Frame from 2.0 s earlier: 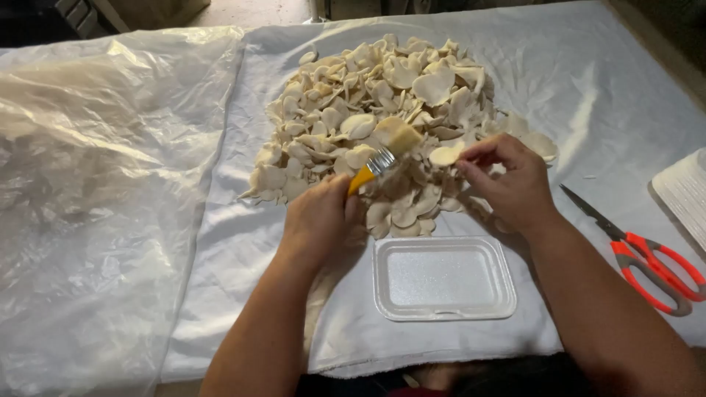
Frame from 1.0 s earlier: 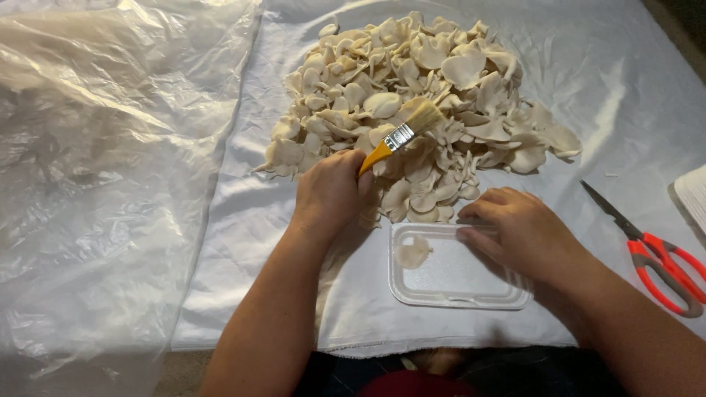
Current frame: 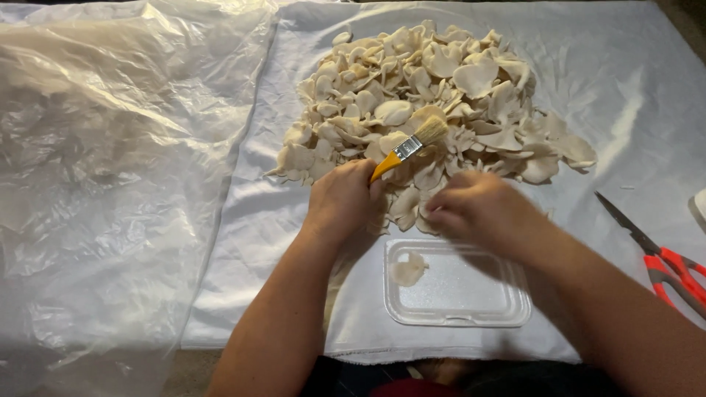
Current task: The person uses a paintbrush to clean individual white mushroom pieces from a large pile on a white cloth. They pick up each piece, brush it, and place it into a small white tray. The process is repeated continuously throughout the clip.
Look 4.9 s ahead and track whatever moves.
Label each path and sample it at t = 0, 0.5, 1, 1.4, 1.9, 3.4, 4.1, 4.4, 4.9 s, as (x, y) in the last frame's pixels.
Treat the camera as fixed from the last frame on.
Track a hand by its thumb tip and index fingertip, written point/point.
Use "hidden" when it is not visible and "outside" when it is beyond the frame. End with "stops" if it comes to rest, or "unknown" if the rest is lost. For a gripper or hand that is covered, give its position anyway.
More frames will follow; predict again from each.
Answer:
yellow-handled paintbrush: (404, 151) (396, 142) (410, 153) (419, 165) (432, 183) (435, 184) (420, 172) (430, 182) (423, 174)
small white mushroom piece: hidden hidden (509, 138) (485, 142) (479, 167) (484, 170) (478, 159) (478, 171) (476, 164)
left hand: (377, 179)/(373, 183) (376, 170)/(366, 179) (389, 177)/(381, 185) (393, 189)/(387, 192) (401, 201)/(397, 200) (404, 201)/(397, 205) (397, 192)/(388, 200) (401, 201)/(396, 202) (395, 194)/(389, 198)
right hand: (432, 222)/(434, 215) (383, 223)/(388, 213) (514, 147)/(513, 130) (495, 157)/(494, 141) (483, 166)/(484, 150) (486, 166)/(485, 156) (491, 161)/(494, 152) (481, 169)/(481, 158) (489, 165)/(492, 155)

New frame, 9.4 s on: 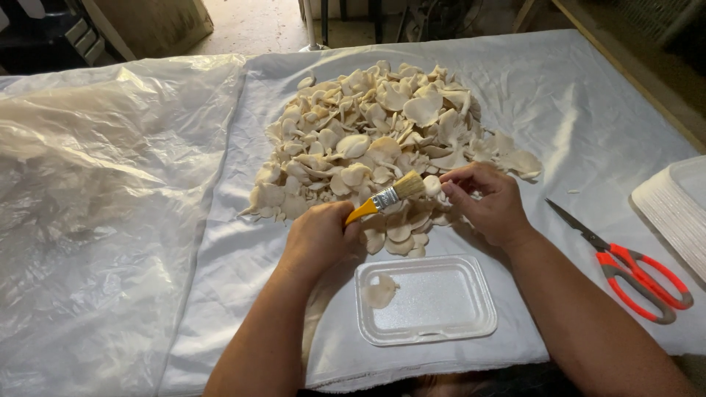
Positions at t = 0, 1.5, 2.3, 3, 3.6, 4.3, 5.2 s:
yellow-handled paintbrush: (382, 201) (355, 178) (366, 186) (368, 187) (375, 192) (394, 207) (386, 199)
small white mushroom piece: (432, 186) (407, 244) (381, 314) stops
small white mushroom piece: hidden hidden (436, 217) (435, 222) (442, 199) (436, 196) (438, 190)
left hand: (357, 222)/(350, 227) (334, 206)/(331, 210) (341, 210)/(340, 211) (342, 214)/(342, 213) (350, 215)/(347, 220) (365, 226)/(363, 228) (360, 221)/(356, 226)
right hand: (445, 185)/(446, 177) (418, 257)/(418, 244) (395, 314)/(396, 297) (435, 230)/(434, 216) (448, 189)/(444, 180) (436, 197)/(435, 185) (446, 187)/(447, 174)

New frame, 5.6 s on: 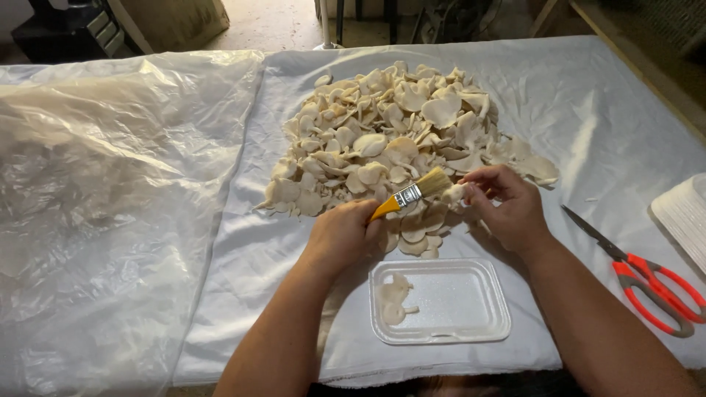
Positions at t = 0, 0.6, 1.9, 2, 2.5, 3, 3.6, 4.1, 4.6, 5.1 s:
yellow-handled paintbrush: (404, 197) (394, 198) (409, 202) (413, 204) (387, 190) (409, 207) (389, 184) (392, 187) stops
small white mushroom piece: (453, 194) (456, 188) (455, 198) (455, 197) (457, 188) (455, 199) (401, 271) (391, 289) stops
left hand: (382, 221)/(374, 223) (367, 217)/(365, 220) (379, 220)/(375, 221) (380, 224)/(376, 224) (358, 213)/(355, 215) (376, 223)/(373, 227) (361, 210)/(359, 209) stops
right hand: (469, 186)/(469, 175) (474, 181)/(473, 173) (458, 193)/(458, 183) (456, 196)/(455, 186) (473, 182)/(472, 174) (455, 195)/(455, 184) (419, 278)/(424, 269) (411, 286)/(416, 283) (406, 282)/(403, 273) (400, 285)/(401, 273)

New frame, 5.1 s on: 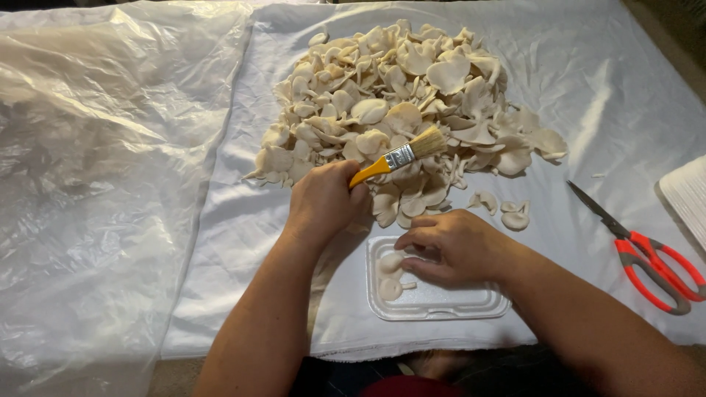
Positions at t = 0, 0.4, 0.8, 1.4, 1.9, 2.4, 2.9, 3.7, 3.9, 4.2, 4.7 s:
yellow-handled paintbrush: (395, 159) (334, 121) (335, 125) (348, 131) (367, 142) (386, 157) (394, 165) (401, 173) (400, 173) (393, 166) (384, 163)
small white mushroom piece: hidden (355, 226) (355, 226) (354, 226) (446, 168) (468, 156) (461, 154) (454, 164) (450, 164) stops
left hand: (360, 184)/(358, 184) (313, 160)/(311, 162) (316, 163)/(315, 166) (326, 163)/(326, 164) (342, 173)/(342, 173) (360, 184)/(356, 188) (364, 188)/(359, 192) (370, 192)/(364, 196) (370, 190)/(363, 198) (364, 191)/(359, 196) (353, 186)/(348, 189)
right hand: (398, 262)/(400, 248) (400, 267)/(404, 254) (405, 255)/(410, 238) (357, 228)/(371, 225) (454, 189)/(453, 178) (480, 162)/(473, 153) (473, 155)/(470, 146) (458, 163)/(456, 154) stops

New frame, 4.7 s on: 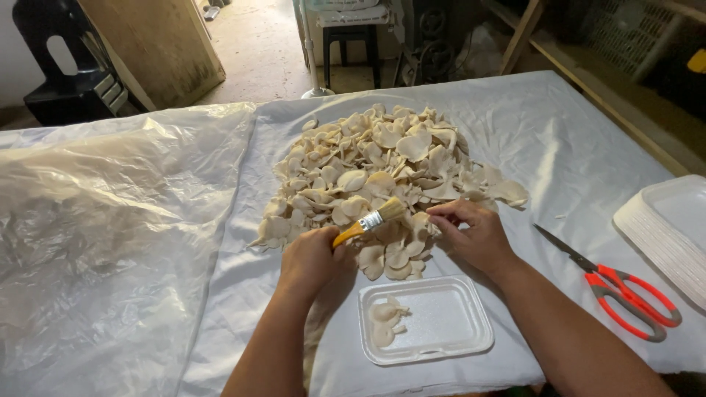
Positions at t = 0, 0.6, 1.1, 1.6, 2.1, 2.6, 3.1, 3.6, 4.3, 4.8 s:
yellow-handled paintbrush: (367, 223) (379, 230) (385, 234) (372, 224) (378, 227) (383, 233) (371, 222) stops
small white mushroom piece: (420, 219) (420, 223) (421, 225) (420, 218) (420, 219) (419, 224) (406, 284) (404, 301) stops
left hand: (342, 245)/(338, 248) (352, 248)/(350, 252) (360, 250)/(357, 258) (346, 245)/(345, 248) (352, 246)/(349, 250) (358, 249)/(353, 255) (346, 246)/(343, 249) (345, 245)/(343, 246) (340, 247)/(342, 250) (347, 245)/(343, 248)
right hand: (430, 220)/(429, 212) (426, 224)/(423, 217) (426, 228)/(423, 219) (433, 220)/(430, 212) (428, 222)/(427, 215) (424, 225)/(422, 219) (414, 290)/(416, 284) (415, 307)/(417, 299) (499, 248)/(494, 245) (453, 259)/(448, 244)

